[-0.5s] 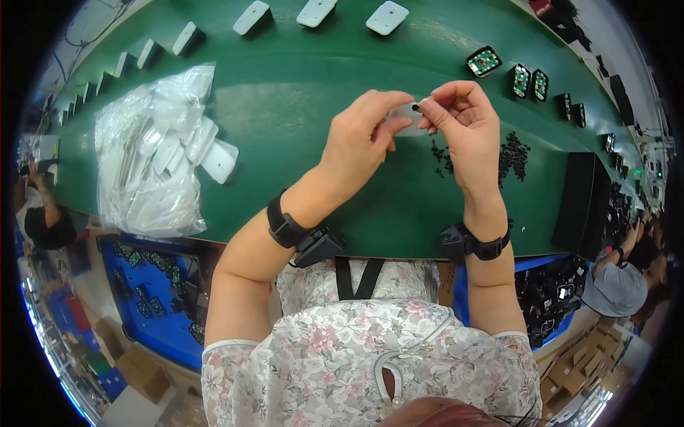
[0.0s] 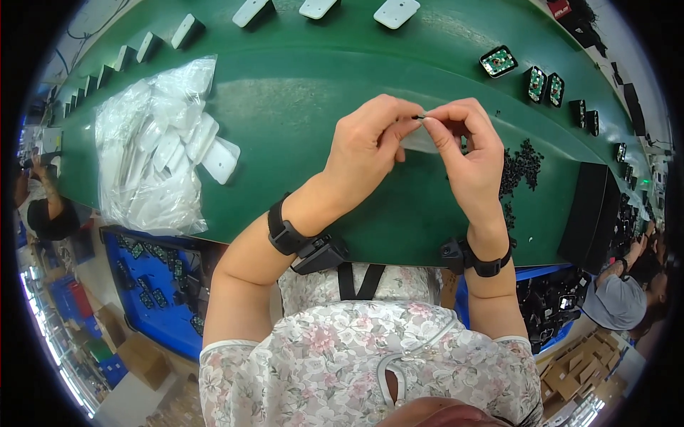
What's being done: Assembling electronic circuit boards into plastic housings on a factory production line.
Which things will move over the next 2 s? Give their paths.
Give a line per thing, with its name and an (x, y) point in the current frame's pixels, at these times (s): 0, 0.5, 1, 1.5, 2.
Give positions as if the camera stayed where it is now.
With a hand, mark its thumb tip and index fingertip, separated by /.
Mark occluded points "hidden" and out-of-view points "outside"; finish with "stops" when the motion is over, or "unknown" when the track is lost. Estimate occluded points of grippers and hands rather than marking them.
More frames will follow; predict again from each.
white plastic housing cover: (423, 137) (426, 110) (421, 107) (422, 119) (357, 99)
small black rubber plug: (418, 117) (417, 111) (391, 103) (370, 96) (351, 92)
left hand: (401, 122)/(414, 111) (407, 120)/(412, 111) (409, 114)/(404, 115) (409, 120)/(410, 118) (333, 77)/(338, 73)
right hand: (430, 123)/(434, 117) (430, 120)/(437, 120) (423, 122)/(435, 119) (421, 123)/(433, 120) (509, 64)/(492, 30)

